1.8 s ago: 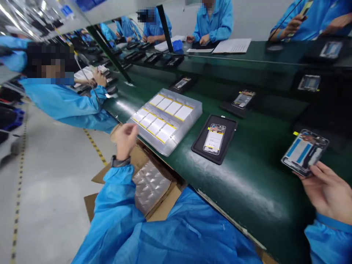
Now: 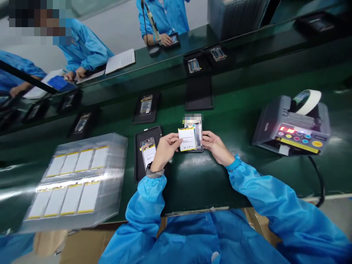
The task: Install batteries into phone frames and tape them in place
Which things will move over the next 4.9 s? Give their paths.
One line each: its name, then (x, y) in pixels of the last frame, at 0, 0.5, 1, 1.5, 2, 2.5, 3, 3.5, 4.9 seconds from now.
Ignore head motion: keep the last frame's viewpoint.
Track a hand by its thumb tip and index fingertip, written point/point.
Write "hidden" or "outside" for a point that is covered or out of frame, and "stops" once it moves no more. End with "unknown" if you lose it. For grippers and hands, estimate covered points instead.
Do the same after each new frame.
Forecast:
phone frame with blue adhesive strips: (194, 132) (190, 135) (189, 137) (188, 138) (189, 137) (189, 137) (188, 137) (192, 142) (192, 148)
white battery with yellow edges: (187, 139) (189, 139) (189, 139) (188, 140) (189, 139) (189, 139) (189, 139) (193, 146) (193, 153)
left hand: (186, 140)/(183, 138) (186, 139)/(184, 135) (186, 139)/(182, 137) (185, 139)/(180, 135) (184, 140)/(179, 148) (184, 141)/(179, 149) (188, 142)/(181, 142) (191, 139)/(191, 141) (192, 141)/(192, 144)
right hand: (198, 141)/(199, 135) (196, 143)/(197, 137) (195, 144)/(196, 138) (194, 145)/(195, 139) (195, 144)/(195, 137) (194, 144)/(196, 137) (194, 145)/(195, 138) (195, 141)/(198, 139) (192, 145)/(192, 143)

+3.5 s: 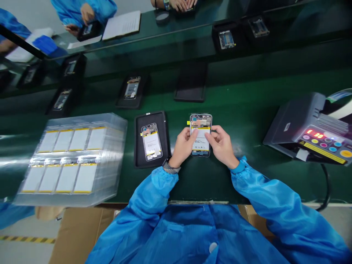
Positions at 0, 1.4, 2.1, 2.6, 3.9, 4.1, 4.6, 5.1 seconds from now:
phone frame with blue adhesive strips: (200, 134) (198, 140) (199, 141) stops
white battery with yellow edges: (201, 139) (199, 146) (200, 146) (199, 147) (199, 148) (200, 148) stops
right hand: (205, 134)/(207, 131) (200, 137)/(199, 135) (202, 135)/(201, 137) (201, 136)/(200, 135) (201, 135)/(202, 139) (202, 136)/(204, 141) (204, 135)/(205, 139) (230, 142)/(232, 143)

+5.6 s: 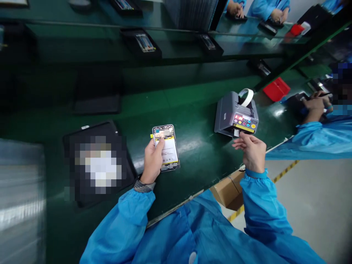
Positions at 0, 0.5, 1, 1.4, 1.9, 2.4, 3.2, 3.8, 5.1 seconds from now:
phone frame with blue adhesive strips: (166, 147) (167, 146) (164, 145) (162, 145) (162, 145) (163, 146) (162, 145) (163, 137) outside
white battery with yellow edges: (168, 151) (171, 147) (170, 145) (169, 145) (169, 145) (170, 146) (164, 145) (158, 139) hidden
small piece of white tape: (237, 133) (235, 133) (198, 151) (177, 157) (177, 156) (175, 156) hidden hidden hidden
left hand: (165, 137)/(165, 136) (174, 146)/(168, 137) (174, 145)/(167, 136) (174, 144)/(166, 136) (174, 144)/(166, 136) (174, 145)/(167, 136) (169, 144)/(159, 134) (167, 140)/(158, 127) outside
right hand: (239, 133)/(239, 138) (237, 134)/(238, 135) (204, 151)/(205, 152) (178, 156)/(181, 158) (178, 155)/(183, 158) (174, 157)/(181, 151) (165, 154)/(173, 150) (161, 149)/(161, 146) (169, 139)/(176, 142)

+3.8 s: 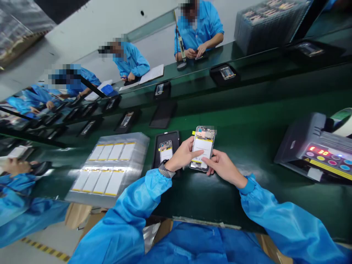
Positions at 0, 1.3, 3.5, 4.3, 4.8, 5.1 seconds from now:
phone frame with blue adhesive strips: (202, 149) (148, 117) stops
white battery with yellow edges: hidden hidden (134, 152) (204, 152) stops
left hand: (207, 153)/(204, 141) (107, 142)/(103, 143) (133, 153)/(136, 156) (202, 149)/(205, 151) stops
right hand: (201, 158)/(204, 158) (212, 154)/(219, 159) (211, 154)/(219, 160) (226, 138)/(231, 150) (231, 136)/(236, 146) (231, 136)/(236, 147)

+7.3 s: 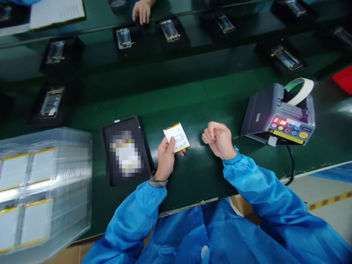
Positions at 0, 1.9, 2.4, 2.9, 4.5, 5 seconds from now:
white battery with yellow edges: (177, 138) hidden (184, 132) (175, 140) stops

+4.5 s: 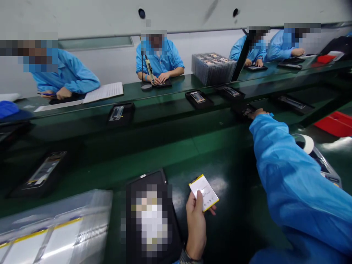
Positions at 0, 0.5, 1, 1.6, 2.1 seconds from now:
phone frame with blue adhesive strips: hidden hidden (236, 109) (205, 183) (206, 190)
left hand: (201, 190)/(205, 192) (201, 190)/(205, 191) (197, 193)/(199, 188) (203, 193)/(203, 190) (206, 195)/(194, 187)

